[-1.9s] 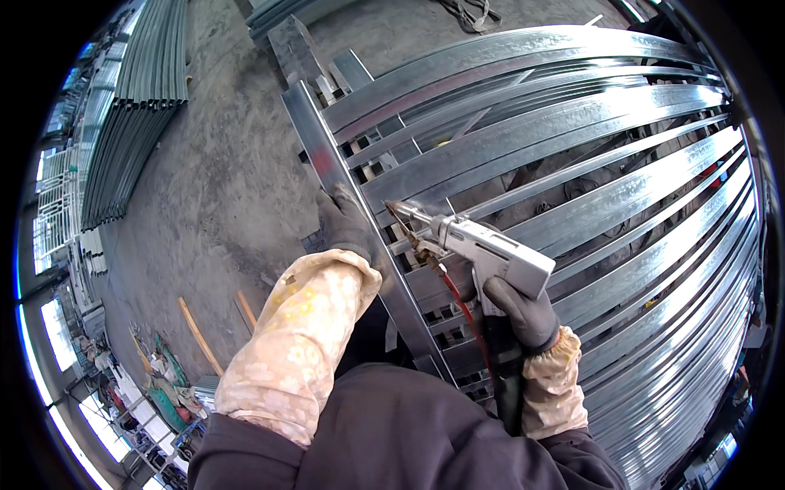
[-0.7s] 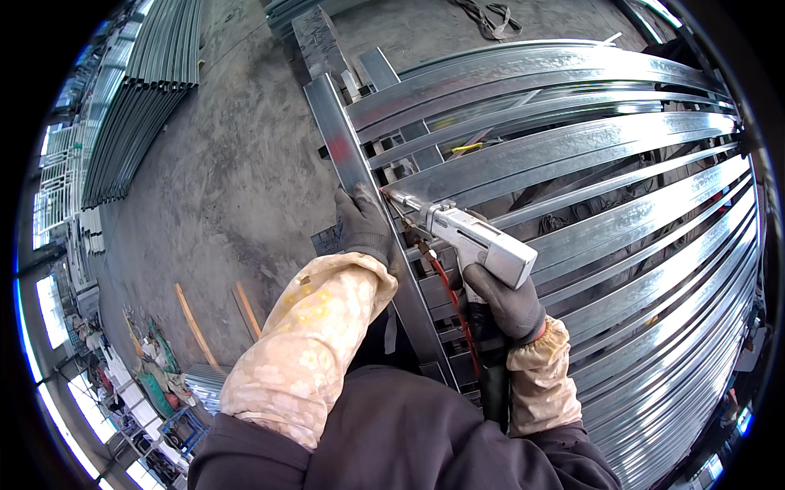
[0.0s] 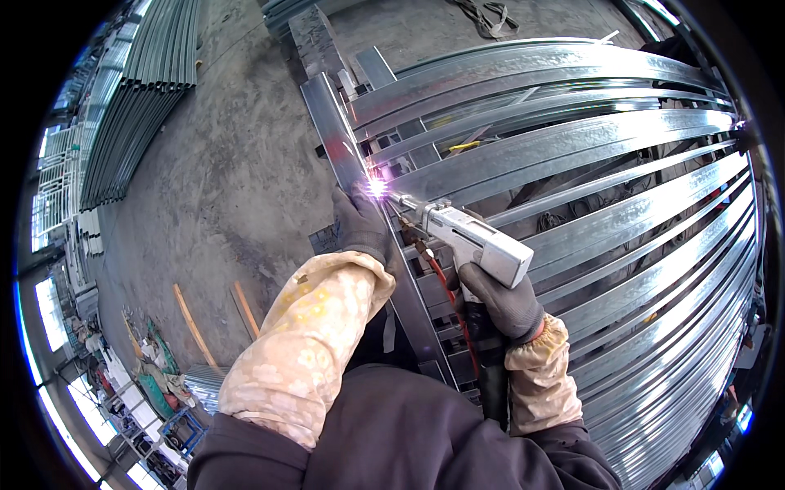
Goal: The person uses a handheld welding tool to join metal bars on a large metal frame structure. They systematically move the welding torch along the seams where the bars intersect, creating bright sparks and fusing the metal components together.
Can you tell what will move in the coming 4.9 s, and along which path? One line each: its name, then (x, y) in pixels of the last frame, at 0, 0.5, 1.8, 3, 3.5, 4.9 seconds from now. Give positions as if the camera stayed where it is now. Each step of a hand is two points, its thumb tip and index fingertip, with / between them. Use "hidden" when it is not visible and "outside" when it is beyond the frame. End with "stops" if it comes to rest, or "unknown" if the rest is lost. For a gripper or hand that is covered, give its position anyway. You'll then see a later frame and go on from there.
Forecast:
silver handheld welding gun: (469, 236) (471, 238) (473, 248) (474, 254) (476, 255) (477, 263)
right hand: (463, 272)/(458, 278) (466, 272)/(457, 270) (468, 279)/(459, 284) (468, 285)/(460, 281) (469, 288)/(460, 286) (471, 298)/(461, 284)

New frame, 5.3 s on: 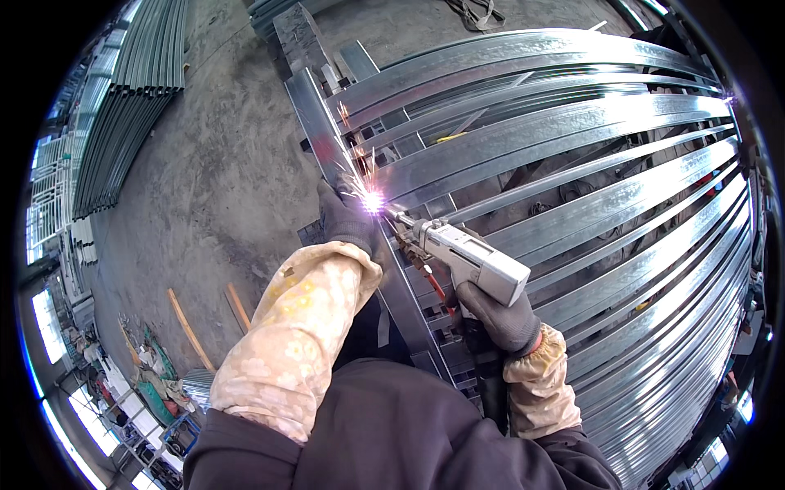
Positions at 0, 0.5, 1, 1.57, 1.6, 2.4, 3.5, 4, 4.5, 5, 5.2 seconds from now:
silver handheld welding gun: (465, 251) (466, 254) (468, 257) (469, 258) (470, 260) (470, 265) (472, 272) (473, 275) (472, 239) (465, 233) (463, 234)
left hand: (340, 176)/(324, 178) (339, 177)/(331, 177) (340, 176)/(332, 181) (340, 175)/(329, 177) (341, 174)/(330, 177) (341, 176)/(328, 179) (343, 173)/(336, 178) (340, 174)/(331, 177) (340, 178)/(335, 177) (390, 265)/(391, 240) (422, 274)/(423, 260)
right hand: (461, 287)/(453, 264) (460, 294)/(455, 265) (461, 295)/(454, 276) (463, 296)/(458, 263) (463, 296)/(459, 263) (465, 303)/(458, 272) (467, 310)/(462, 276) (469, 312)/(467, 271) (465, 277)/(458, 249) (464, 272)/(455, 248) (459, 270)/(453, 239)

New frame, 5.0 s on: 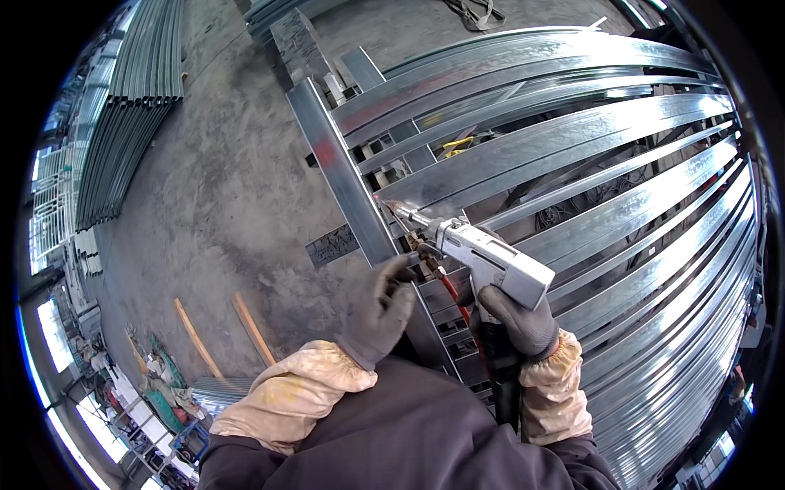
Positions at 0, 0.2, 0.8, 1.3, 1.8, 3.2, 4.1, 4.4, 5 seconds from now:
left hand: (404, 283)/(403, 257) (437, 291)/(437, 276) (437, 294)/(436, 266) (437, 296)/(435, 266) (437, 297)/(437, 268) (436, 299)/(437, 272) (436, 303)/(436, 272) stops
right hand: (481, 292)/(471, 266) (476, 290)/(468, 257) (473, 293)/(467, 259) (474, 294)/(469, 256) (476, 295)/(469, 260) (479, 299)/(471, 267) (478, 305)/(476, 258) (472, 310)/(475, 255) (467, 306)/(471, 249)

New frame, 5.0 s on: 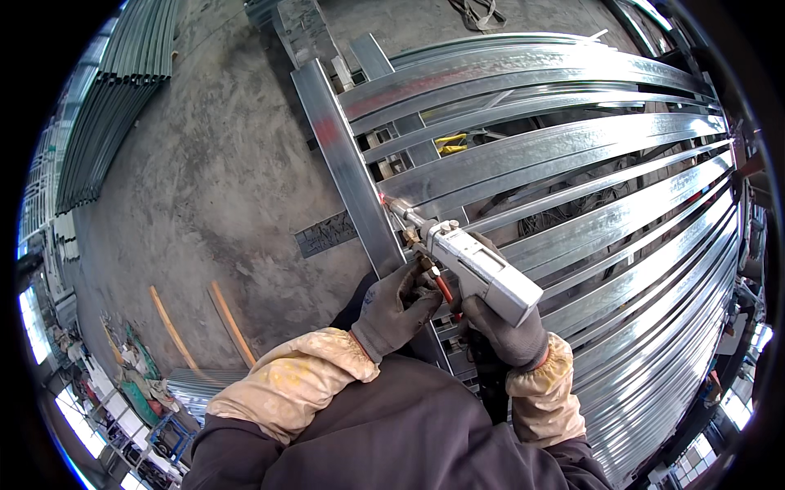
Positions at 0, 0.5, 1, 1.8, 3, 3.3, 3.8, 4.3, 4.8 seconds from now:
right hand: (468, 301)/(472, 245) (465, 306)/(465, 258) (470, 305)/(471, 253) (476, 303)/(477, 251) (477, 301)/(468, 272) (477, 302)/(471, 264) (477, 301)/(473, 260) (478, 303)/(471, 270) (478, 303)/(473, 261)

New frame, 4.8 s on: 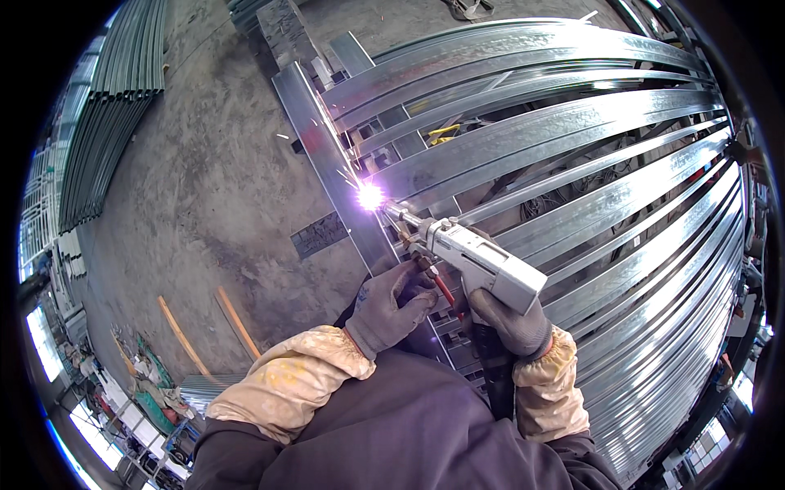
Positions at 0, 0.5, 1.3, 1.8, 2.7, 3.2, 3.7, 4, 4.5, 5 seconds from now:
silver handheld welding gun: (473, 252) (474, 253) (474, 253) (473, 253) (473, 252) (473, 252) (474, 254) (474, 255) (475, 254) (496, 255)
right hand: (470, 295)/(465, 251) (470, 295)/(462, 256) (472, 294)/(468, 246) (469, 296)/(463, 257) (469, 294)/(462, 260) (468, 296)/(462, 258) (468, 298)/(461, 261) (469, 298)/(463, 256) (470, 297)/(464, 257) (497, 296)/(494, 252)

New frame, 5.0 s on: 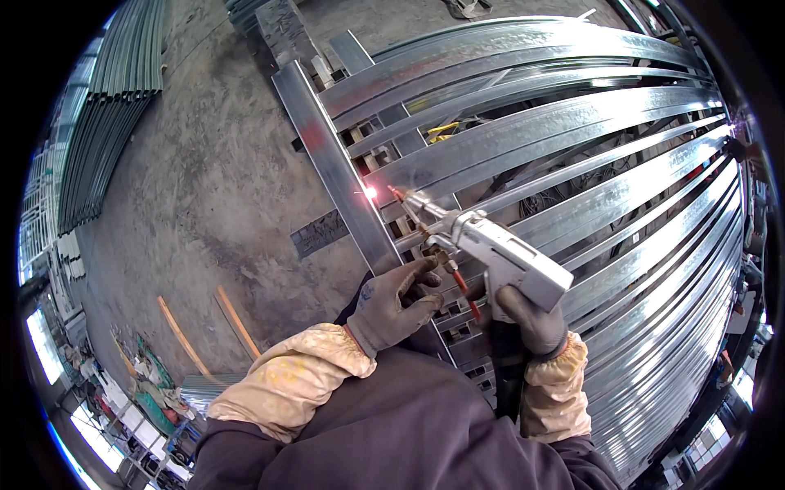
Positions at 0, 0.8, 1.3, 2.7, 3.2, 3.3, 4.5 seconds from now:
silver handheld welding gun: (497, 250) (571, 300) (498, 294) (492, 288) (494, 291) (494, 292) (554, 322)
left hand: (428, 299)/(432, 260) (404, 243)/(380, 210) (349, 227)/(336, 219) (352, 225)/(335, 220) (353, 225)/(334, 222) (353, 225)/(334, 221) (359, 225)/(340, 219)
right hand: (498, 291)/(494, 247) (568, 336)/(552, 316) (502, 323)/(487, 301) (492, 317)/(479, 307) (494, 320)/(481, 315) (494, 321)/(481, 316) (548, 359)/(540, 329)

